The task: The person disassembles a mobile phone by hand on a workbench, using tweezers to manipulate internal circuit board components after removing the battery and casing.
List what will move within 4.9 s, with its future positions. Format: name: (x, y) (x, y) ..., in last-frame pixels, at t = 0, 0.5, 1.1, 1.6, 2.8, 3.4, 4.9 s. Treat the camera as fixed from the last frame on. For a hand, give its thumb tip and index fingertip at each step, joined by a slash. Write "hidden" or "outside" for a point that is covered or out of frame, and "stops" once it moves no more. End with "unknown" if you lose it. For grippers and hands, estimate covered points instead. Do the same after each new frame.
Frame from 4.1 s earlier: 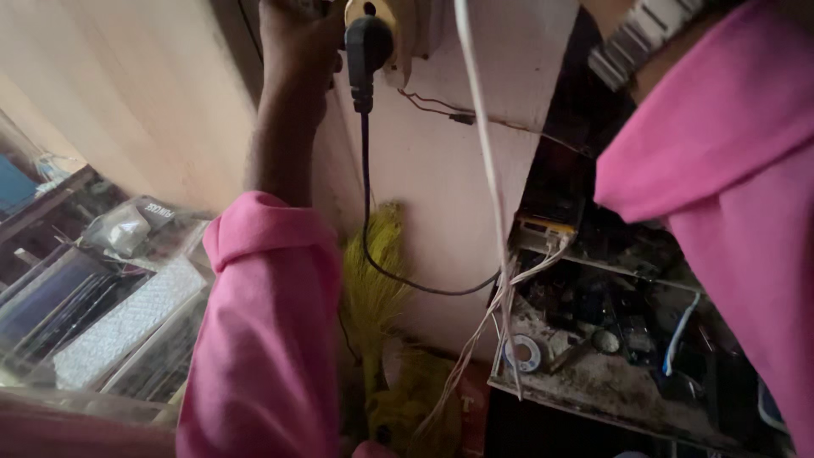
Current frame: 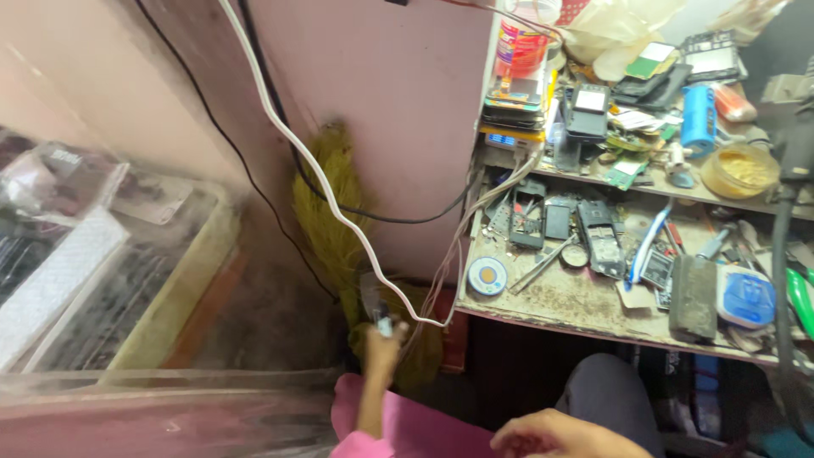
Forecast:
phone circuit board with screen: (380, 318) (434, 371) (389, 366) (533, 424) (522, 436) (526, 442) (455, 383)
white multi-head charging cable: (441, 274) (445, 320) (509, 413) outside (571, 410) (581, 428) (629, 289)
left hand: (405, 319)/(404, 324) (458, 368)/(460, 378) (409, 349)/(409, 345) (556, 444)/(546, 406) (553, 451)/(548, 446) (548, 457)/(543, 439) (441, 381)/(479, 365)

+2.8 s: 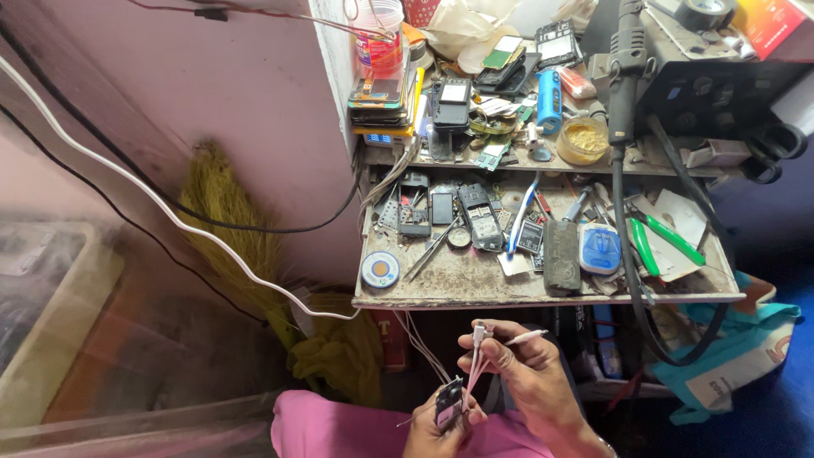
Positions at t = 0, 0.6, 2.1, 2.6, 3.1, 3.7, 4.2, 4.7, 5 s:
phone circuit board with screen: (448, 403) (455, 409) (386, 370) (385, 375) (388, 374) (399, 362) (409, 382) (414, 367) (437, 415)
white multi-head charging cable: (474, 366) (486, 380) (525, 251) (528, 245) (528, 244) (476, 317) (481, 445) (481, 426) (468, 394)
black phone battery with white label: (454, 95) (454, 95) (454, 95) (462, 82) (464, 80) (540, 178) (491, 344) (492, 344) (484, 347)
left hand: (475, 410)/(471, 406) (475, 417)/(470, 402) (372, 371)/(406, 348) (378, 372)/(413, 348) (379, 371)/(412, 347) (365, 344)/(406, 317) (403, 363)/(416, 332) (421, 370)/(424, 356) (424, 424)/(425, 384)
right hand: (490, 347)/(477, 327) (506, 349)/(495, 342) (466, 94)/(475, 49) (464, 95)/(466, 49) (469, 92)/(474, 50) (587, 185)/(552, 169) (523, 334)/(462, 351) (507, 331)/(485, 356) (493, 351)/(484, 355)

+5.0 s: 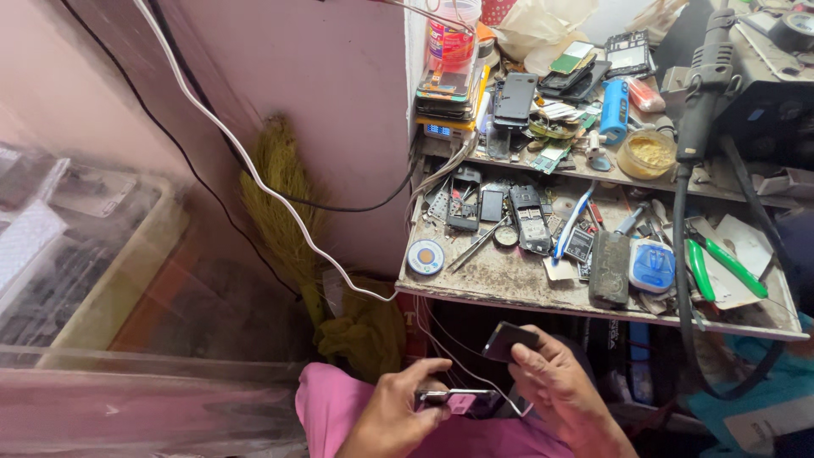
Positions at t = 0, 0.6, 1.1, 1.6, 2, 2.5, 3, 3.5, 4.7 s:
phone circuit board with screen: (455, 401) (447, 374) (431, 355) (438, 363) (440, 368) (440, 371) (431, 364) (437, 369) (438, 376)
white multi-head charging cable: (490, 385) (428, 314) (431, 315) (456, 340) (456, 338) (456, 338) (450, 334) (449, 334) (475, 347)
black phone battery with white label: (510, 343) (497, 373) (451, 370) (446, 371) (450, 377) (450, 379) (438, 381) (443, 380) hidden
left hand: (442, 407)/(447, 370) (442, 360)/(446, 339) (447, 365)/(440, 341) (454, 379)/(439, 339) (451, 385)/(444, 340) (449, 387)/(446, 344) (430, 379)/(443, 350) (439, 377)/(450, 350) (433, 376)/(436, 356)
right hand: (520, 349)/(510, 351) (502, 391)/(499, 367) (461, 399)/(477, 366) (450, 404)/(470, 363) (446, 412)/(472, 369) (448, 410)/(471, 373) (450, 422)/(466, 367) (475, 405)/(469, 392) (501, 402)/(491, 378)

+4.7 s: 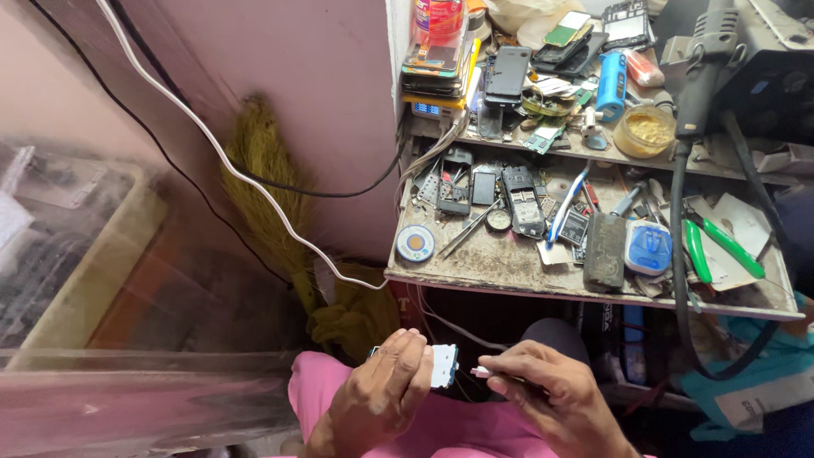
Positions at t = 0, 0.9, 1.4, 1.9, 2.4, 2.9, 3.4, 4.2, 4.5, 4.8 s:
phone circuit board with screen: (430, 365) (433, 371) (432, 371) (435, 370) (434, 380) (436, 381) (453, 353) (443, 351) (439, 353) (446, 362)
white multi-head charging cable: (468, 335) (482, 329) (487, 327) (487, 324) (503, 397) (470, 343) (513, 423) (497, 433) (493, 434) (504, 429)
left hand: (426, 365)/(428, 346) (426, 370)/(426, 356) (427, 369)/(426, 353) (426, 372)/(428, 353) (426, 390)/(431, 362) (461, 393)/(506, 406) (425, 379)/(386, 329) (446, 373)/(437, 338) (443, 373)/(434, 337) (452, 386)/(440, 348)
right hand: (496, 389)/(485, 365) (477, 388)/(475, 368) (484, 389)/(472, 364) (488, 386)/(468, 363) (500, 380)/(482, 347) (491, 397)/(480, 403) (485, 369)/(486, 372) (466, 370)/(466, 377) (462, 375)/(459, 377) (439, 370)/(434, 330)

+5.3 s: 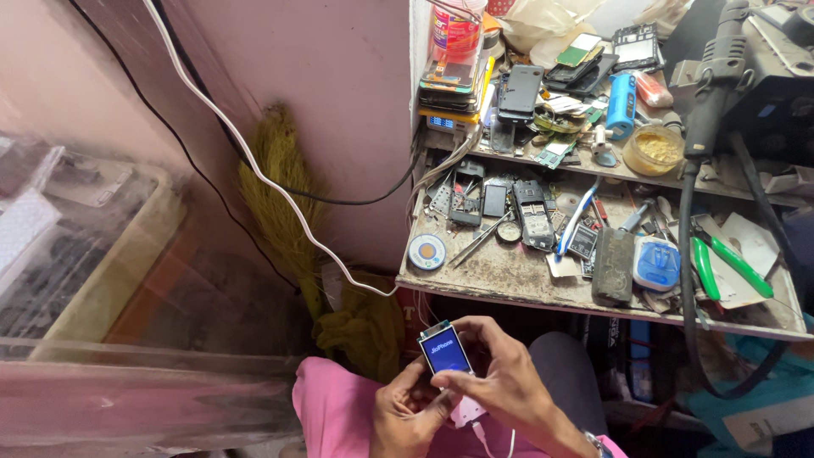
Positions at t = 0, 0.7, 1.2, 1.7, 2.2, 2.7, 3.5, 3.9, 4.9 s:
phone circuit board with screen: (453, 370) (452, 367) (482, 375) (469, 362) (472, 348) (467, 343) (468, 319) stops
white multi-head charging cable: (506, 445) (505, 451) (518, 442) (513, 443) (517, 433) (514, 429) (498, 378) stops
left hand: (457, 396)/(449, 360) (453, 385)/(445, 347) (484, 400)/(473, 352) (470, 381)/(466, 347) (477, 365)/(473, 339) (470, 361)/(463, 325) (473, 336)/(462, 300) stops
right hand: (443, 380)/(459, 333) (491, 365)/(481, 366) (467, 372)/(491, 314) (514, 353)/(514, 341) (519, 369)/(517, 364) (515, 374)/(512, 369) (487, 375)/(501, 361) stops

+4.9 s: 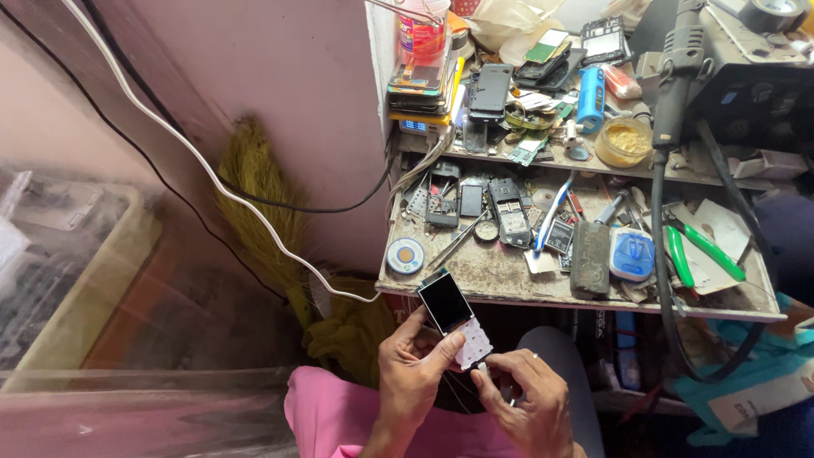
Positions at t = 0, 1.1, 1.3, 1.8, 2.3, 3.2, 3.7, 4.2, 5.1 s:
phone circuit board with screen: (454, 319) (454, 319) (454, 319) (456, 326) (440, 297) (661, 294) (675, 332) stops
white multi-head charging cable: (486, 374) (486, 374) (486, 374) (464, 400) (470, 354) (487, 333) stops
dark phone back cover: (490, 90) (490, 90) (490, 90) (490, 90) (490, 90) (490, 90) (497, 76) (504, 64) (489, 248)
left hand: (459, 337)/(448, 301) (459, 336)/(447, 301) (460, 336)/(448, 300) (462, 339)/(453, 312) (444, 314)/(431, 280) (556, 221)/(531, 205) (513, 86)/(497, 77) (500, 92)/(501, 89) (472, 285)/(476, 276)
right hand: (476, 372)/(489, 361) (475, 372)/(489, 363) (475, 370)/(489, 362) (481, 373)/(494, 374) (493, 365)/(504, 354) (691, 302)/(694, 296) (689, 348)/(692, 326) (691, 350)/(691, 334) (701, 351)/(692, 338)

